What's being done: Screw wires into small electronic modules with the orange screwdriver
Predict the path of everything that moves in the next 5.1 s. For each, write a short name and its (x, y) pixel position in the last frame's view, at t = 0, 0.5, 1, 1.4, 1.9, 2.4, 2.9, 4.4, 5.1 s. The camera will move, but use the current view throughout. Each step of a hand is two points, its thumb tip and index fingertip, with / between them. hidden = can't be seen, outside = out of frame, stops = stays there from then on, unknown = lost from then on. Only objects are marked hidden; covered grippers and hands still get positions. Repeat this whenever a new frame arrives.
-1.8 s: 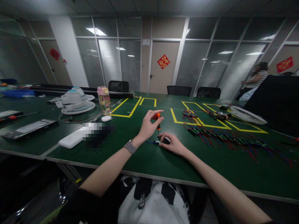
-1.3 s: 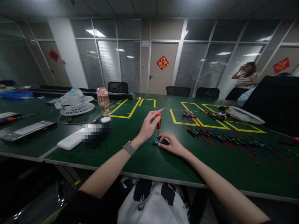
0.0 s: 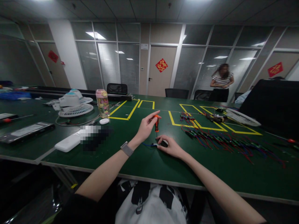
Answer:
left hand: (157, 118)/(161, 112) (160, 120)/(162, 113) (160, 121)/(163, 114) (158, 120)/(162, 114) (158, 120)/(161, 111) (162, 123)/(165, 115) (161, 121)/(164, 114) stops

